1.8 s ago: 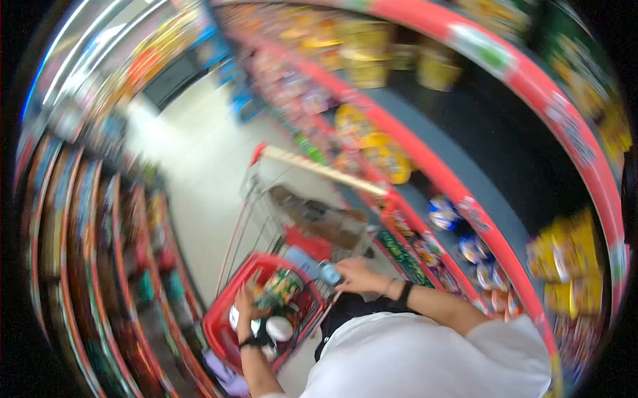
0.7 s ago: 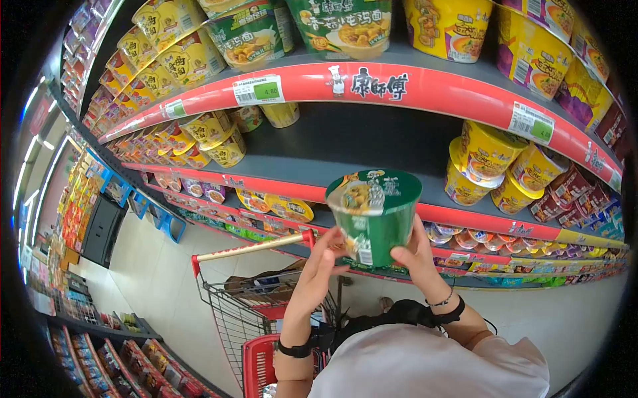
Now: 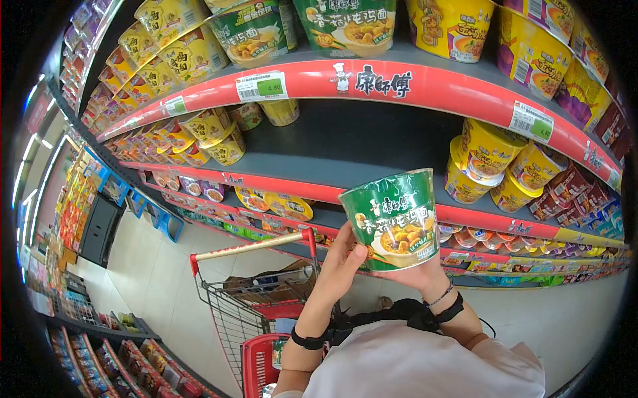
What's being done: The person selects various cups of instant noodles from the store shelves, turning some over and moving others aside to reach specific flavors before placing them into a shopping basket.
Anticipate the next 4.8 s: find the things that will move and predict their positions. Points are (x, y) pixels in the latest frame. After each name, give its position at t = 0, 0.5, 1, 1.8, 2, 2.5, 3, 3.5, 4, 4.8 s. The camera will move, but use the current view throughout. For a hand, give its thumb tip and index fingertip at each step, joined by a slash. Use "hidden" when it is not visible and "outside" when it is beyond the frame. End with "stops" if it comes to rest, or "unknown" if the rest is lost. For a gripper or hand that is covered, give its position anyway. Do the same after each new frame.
green instant noodle cup: (393, 221) (376, 191) (371, 151) (414, 158) (415, 158) (415, 157) (415, 155) (411, 156) (407, 160) (362, 154)
stack of two bright yellow noodle cups: (480, 161) (480, 161) (480, 161) (480, 161) (480, 161) (480, 161) (480, 161) (480, 161) (480, 161) (444, 157)
left hand: (364, 246)/(358, 215) (375, 217)/(354, 180) (370, 184)/(343, 144) (406, 187)/(387, 149) (407, 189)/(391, 152) (406, 188)/(389, 154) (406, 190)/(389, 156) (404, 188)/(388, 156) (406, 188)/(386, 152) (361, 182)/(337, 156)
right hand: (431, 214)/(379, 216) (420, 191)/(416, 175) (385, 182)/(403, 149) (421, 200)/(444, 173) (423, 201)/(444, 176) (423, 202)/(443, 179) (424, 203)/(441, 179) (428, 203)/(443, 182) (444, 208)/(457, 192) (430, 190)/(471, 170)

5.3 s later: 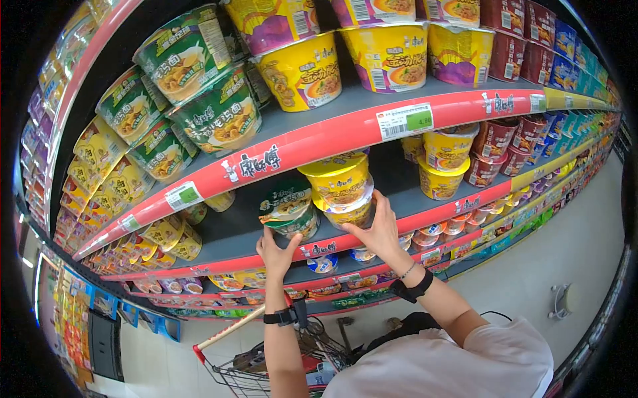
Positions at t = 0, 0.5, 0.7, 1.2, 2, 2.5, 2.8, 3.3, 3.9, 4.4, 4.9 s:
green instant noodle cup: (290, 211) (271, 216) (266, 217) stops
stack of two bright yellow noodle cups: (341, 189) (320, 195) (313, 198) (313, 198) (335, 197) (316, 195) (316, 194) (316, 193) (327, 192) stops
stack of two bright yellow noodle cups: (445, 163) (445, 163) (445, 163) (446, 162) (399, 180) (375, 181) (374, 180) (374, 180) (374, 180) (383, 175) (385, 177)
stack of two bright yellow noodle cups: (412, 149) (412, 149) (412, 149) (412, 149) (412, 149) (412, 149) (423, 145) (421, 144) (446, 155) (451, 156) (448, 160)
left hand: (299, 237)/(268, 224) (289, 237)/(249, 228) (284, 239)/(245, 231) (285, 236)/(241, 233) (361, 223)/(316, 216) (342, 223)/(298, 217) (340, 223)/(297, 219) (340, 223)/(299, 218) (399, 213)/(354, 196) (401, 210)/(364, 191) (403, 213)/(362, 191)
right hand: (348, 225)/(376, 190) (332, 228)/(353, 193) (333, 230)/(357, 192) (429, 183)/(468, 167) (388, 208)/(427, 179) (379, 214)/(416, 179) (417, 158)/(445, 144) (407, 151)/(439, 133) (428, 186)/(469, 165) (433, 190)/(471, 169) (437, 204)/(474, 179)

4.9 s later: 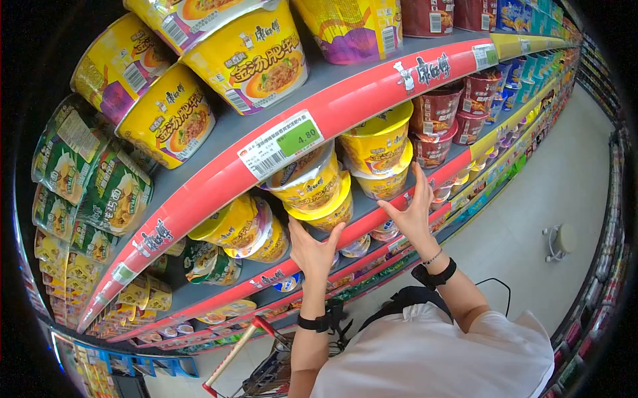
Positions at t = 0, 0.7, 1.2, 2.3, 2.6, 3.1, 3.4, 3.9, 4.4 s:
green instant noodle cup: (211, 264) (211, 264) (211, 264) (211, 264) (209, 262) (219, 253) (223, 261) stops
shopping cart with red basket: (264, 374) (264, 374) (264, 374) (264, 374) (264, 374) (264, 374) (264, 374) (264, 374) outside
left hand: (341, 225)/(291, 212) (340, 226)/(289, 212) (295, 248)/(239, 268) (271, 257)/(226, 258) (227, 264)/(185, 287) (244, 260)/(201, 270) (246, 269)/(197, 276) (277, 384)/(261, 393) outside
right hand: (382, 202)/(419, 165) (381, 196)/(412, 162) (380, 201)/(409, 169) (347, 244)/(349, 231) (345, 243)/(346, 224) (343, 241)/(345, 225) (331, 254)/(332, 240) (291, 377)/(283, 376) (322, 370)/(319, 362)

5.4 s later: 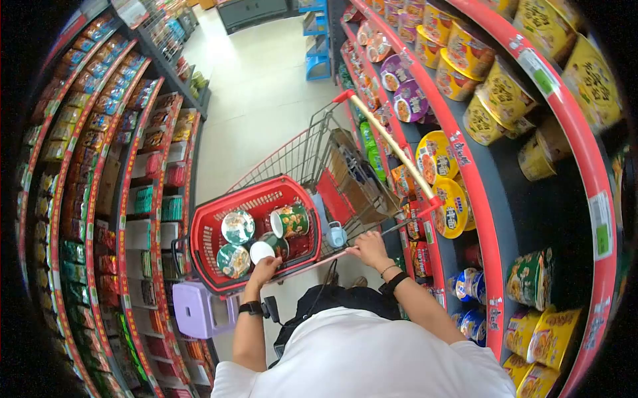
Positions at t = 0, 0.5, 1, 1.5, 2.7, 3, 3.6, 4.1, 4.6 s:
green instant noodle cup: (290, 221) (289, 199) (291, 188) (338, 162) (563, 282) stops
green instant noodle cup: (268, 250) (268, 250) (268, 250) (268, 250) (268, 250) (268, 250) (268, 250) (267, 207) (276, 194)
shopping cart with red basket: (314, 199) (311, 180) (317, 162) stops
left hand: (280, 258)/(278, 264) (287, 219)/(269, 197) (286, 202)/(279, 179) (312, 157)/(325, 155) (545, 288)/(568, 250) (545, 292)/(567, 254) (446, 208)/(448, 180) (274, 206)/(251, 194) (275, 198)/(255, 184)
right hand: (347, 250)/(359, 247) (344, 228)/(353, 226) (341, 217)/(350, 211) (351, 184)/(364, 172) (539, 316)/(554, 317) (528, 310)/(548, 310) (454, 224)/(463, 215) (306, 235)/(308, 220) (304, 224)/(311, 215)

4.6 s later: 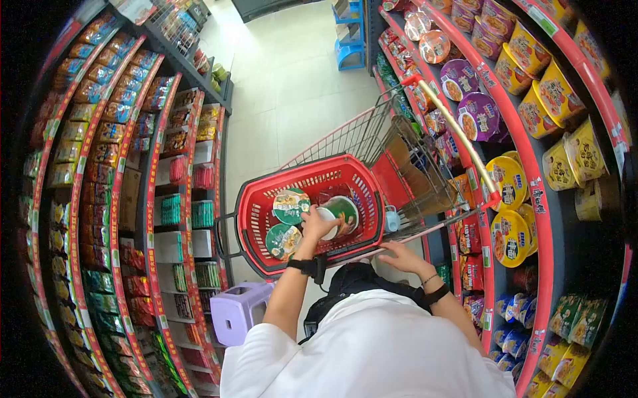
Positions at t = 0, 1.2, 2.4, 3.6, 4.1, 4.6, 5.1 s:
green instant noodle cup: (337, 217) hidden (602, 288) (604, 280) (595, 288) stops
stack of two pale yellow noodle cups: (593, 202) (593, 202) (593, 202) (593, 202) (593, 202) (580, 207) (585, 227)
left hand: (338, 224)/(313, 206) (529, 290)/(548, 246) (566, 264)/(579, 227) (556, 257)/(569, 214) (566, 270)/(580, 242) (582, 209)/(594, 187) (566, 239)/(571, 201)
right hand: (378, 259)/(381, 245) (532, 295)/(562, 291) (548, 289)/(556, 285) (541, 285)/(548, 284) (539, 291)/(547, 289) (542, 292)/(548, 289) (562, 263)/(582, 265)

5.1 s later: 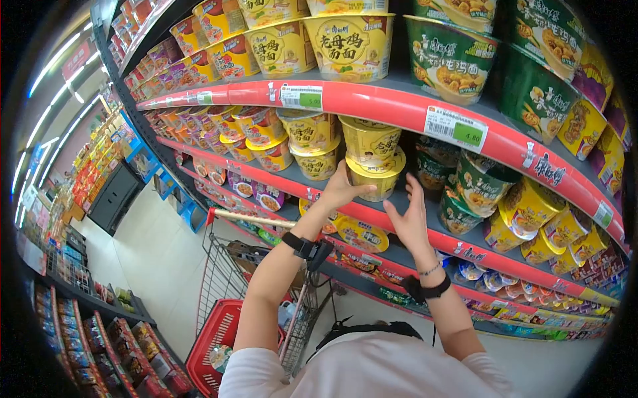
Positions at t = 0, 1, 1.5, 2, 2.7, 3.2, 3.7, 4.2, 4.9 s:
stack of two pale yellow noodle cups: (373, 158) (370, 158) (365, 159) (358, 158) (349, 156) (350, 160) (354, 155) (358, 156) (364, 158)
left hand: (373, 186)/(352, 159) (373, 172)/(336, 141) (355, 162)/(344, 151) (325, 173)/(337, 165) (377, 194)/(335, 168) stops
right hand: (386, 204)/(406, 177) (370, 198)/(399, 172) (383, 203)/(396, 178) (382, 204)/(391, 178) (362, 147)/(402, 113) (368, 146)/(397, 117) (369, 151)/(402, 124) (363, 186)/(388, 162) (410, 182)/(428, 176)

